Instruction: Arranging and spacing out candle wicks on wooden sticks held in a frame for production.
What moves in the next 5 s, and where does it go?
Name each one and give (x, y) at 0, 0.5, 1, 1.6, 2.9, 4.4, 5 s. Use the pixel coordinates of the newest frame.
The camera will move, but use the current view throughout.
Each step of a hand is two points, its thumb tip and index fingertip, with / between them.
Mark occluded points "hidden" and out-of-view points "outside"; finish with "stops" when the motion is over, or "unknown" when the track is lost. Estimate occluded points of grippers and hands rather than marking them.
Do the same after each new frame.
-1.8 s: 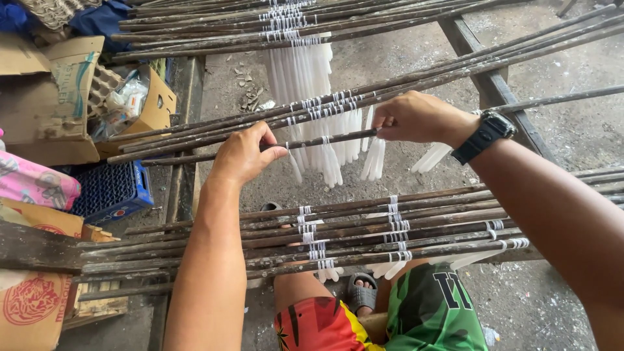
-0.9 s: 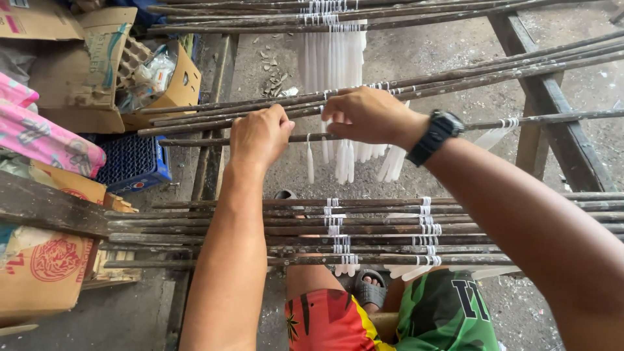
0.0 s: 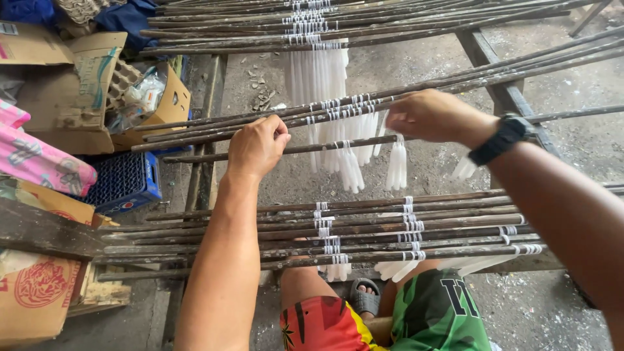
wooden stick with hanging white candles: (390, 139) (412, 151) (415, 147) (425, 160) (401, 194) stops
wooden stick with hanging white candles: (385, 105) (385, 105) (385, 105) (385, 105) (385, 105) (388, 139) (388, 145)
left hand: (286, 138)/(283, 138) (330, 144)/(326, 144) (353, 156)/(338, 151) (310, 170)/(308, 170) (319, 176)/(311, 176) (336, 155)/(336, 146) (343, 158)/(348, 143)
right hand: (389, 127)/(391, 125) (452, 141)/(441, 135) (522, 135)/(529, 111) (521, 151)/(533, 123) (512, 195)/(519, 184) (377, 151)/(378, 137) (376, 150)/(382, 144)

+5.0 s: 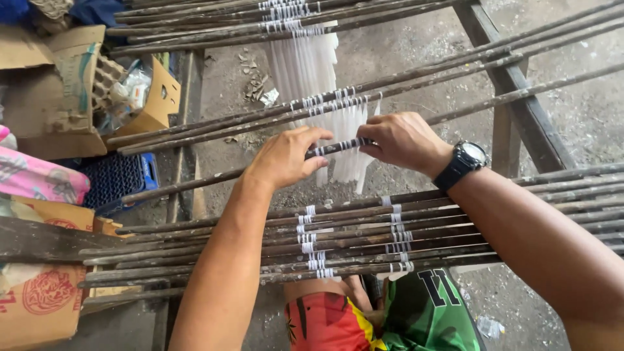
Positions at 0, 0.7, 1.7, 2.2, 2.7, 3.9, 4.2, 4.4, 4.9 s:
wooden stick with hanging white candles: (380, 137) (386, 134) (377, 118) (385, 115) (382, 119) (376, 118) (379, 118) (383, 112) (380, 121)
left hand: (326, 164)/(331, 146) (328, 161)/(331, 150) (322, 148)/(321, 142) (324, 146)/(323, 141) (321, 146)/(321, 142) (319, 146)/(318, 142) (320, 146)/(317, 142) (320, 138)/(314, 139) (304, 132)/(301, 142)
right hand: (363, 150)/(369, 144) (374, 147)/(380, 137) (345, 167)/(357, 163) (363, 154)/(365, 156) (371, 189)/(377, 180) (367, 152)/(378, 155) (372, 133)/(375, 140) (376, 95)/(373, 99) (373, 122)/(370, 118)

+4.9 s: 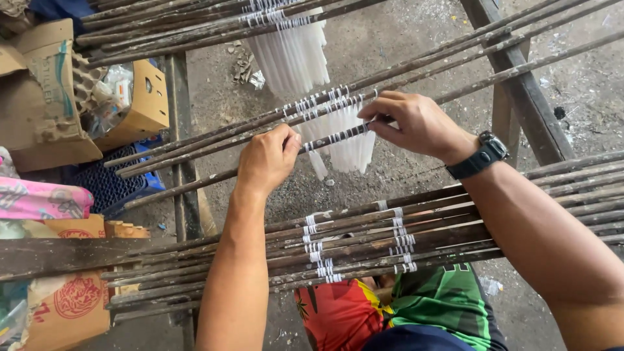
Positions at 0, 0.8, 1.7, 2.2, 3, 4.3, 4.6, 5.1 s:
wooden stick with hanging white candles: (375, 124) (380, 125) (393, 120) (394, 118) (386, 122) (414, 154) (413, 164) (406, 166)
left hand: (299, 140)/(297, 148) (308, 145)/(298, 151) (310, 145)/(300, 151) (311, 144)/(301, 150) (309, 146)/(299, 151) (323, 176)/(317, 178) (325, 182)/(320, 181) (329, 182)/(315, 183)
right hand: (368, 125)/(365, 120) (353, 135)/(359, 126) (379, 122)/(381, 117) (377, 130)/(376, 118) (374, 132)/(369, 123) (479, 149)/(484, 141) (487, 154)/(503, 154) (488, 152)/(484, 151)

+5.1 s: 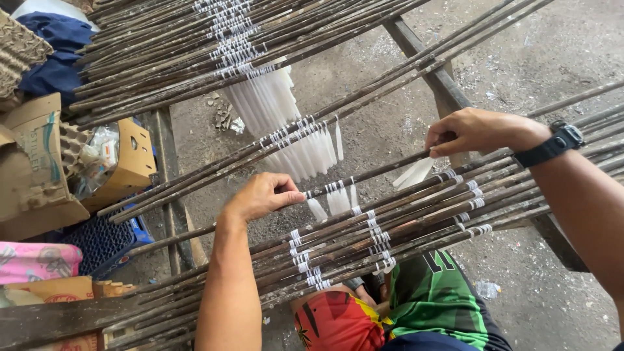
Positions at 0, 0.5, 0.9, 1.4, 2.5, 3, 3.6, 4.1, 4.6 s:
wooden stick with hanging white candles: (369, 175) (363, 179) (358, 178) (355, 179) (362, 178) (356, 181) (353, 188) (353, 187) (359, 204)
left hand: (304, 198)/(293, 202) (301, 201)/(299, 199) (300, 200)/(298, 197) (299, 200)/(297, 197) (299, 202)/(296, 200) (329, 191)/(325, 188) (311, 204)/(301, 204) (285, 199)/(272, 206) (287, 200)/(279, 203)
right hand: (433, 154)/(431, 154) (341, 177)/(344, 174) (328, 187)/(330, 183) (332, 189)/(339, 183) (365, 176)/(362, 173) (360, 181)/(361, 181) (359, 188)/(355, 189) (360, 185)/(353, 186) (359, 205)/(360, 203)

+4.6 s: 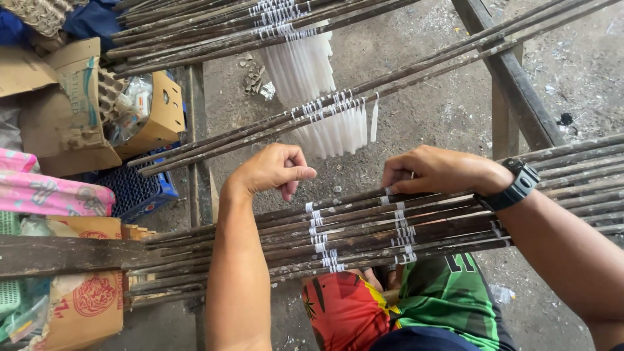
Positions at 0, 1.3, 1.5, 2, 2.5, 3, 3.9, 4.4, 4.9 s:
wooden stick with hanging white candles: (381, 94) (390, 115) (391, 121) (388, 123) (393, 124) (399, 122) (395, 126) stops
left hand: (315, 176)/(305, 178) (298, 144)/(288, 145) (301, 145)/(291, 146) stops
right hand: (391, 192)/(391, 190) (397, 123)/(389, 103) (390, 131)/(382, 121) (360, 136)/(365, 127) (389, 129)/(397, 122) (443, 117)/(447, 110) (391, 111)/(389, 107) (348, 131)/(350, 128) (345, 141)/(349, 134)

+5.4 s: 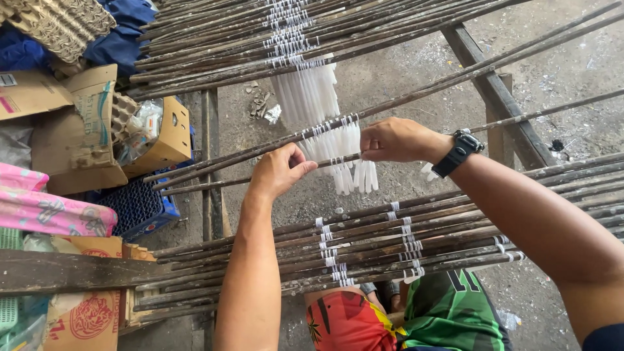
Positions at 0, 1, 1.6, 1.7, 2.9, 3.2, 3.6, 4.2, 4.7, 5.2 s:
wooden stick with hanging white candles: (395, 148) (394, 149) (394, 149) (394, 148) (397, 147) (392, 149) (391, 149) (393, 164) (399, 182) (402, 184)
left hand: (313, 167)/(303, 167) (313, 167)/(303, 167) (314, 167)/(303, 166) (313, 167)/(303, 167) (313, 167)/(303, 166) (313, 167)/(303, 167) (312, 166)/(304, 164) (331, 174)/(316, 179) (337, 197)/(330, 192) (320, 203)/(316, 198)
right hand: (363, 158)/(367, 152) (369, 165)/(364, 153) (361, 166)/(367, 160) (364, 164)/(367, 158) (360, 161)/(360, 155) (339, 165)/(340, 159) (361, 143)/(363, 143) (400, 165)/(397, 164) (403, 185)/(399, 183) (430, 157)/(425, 156)

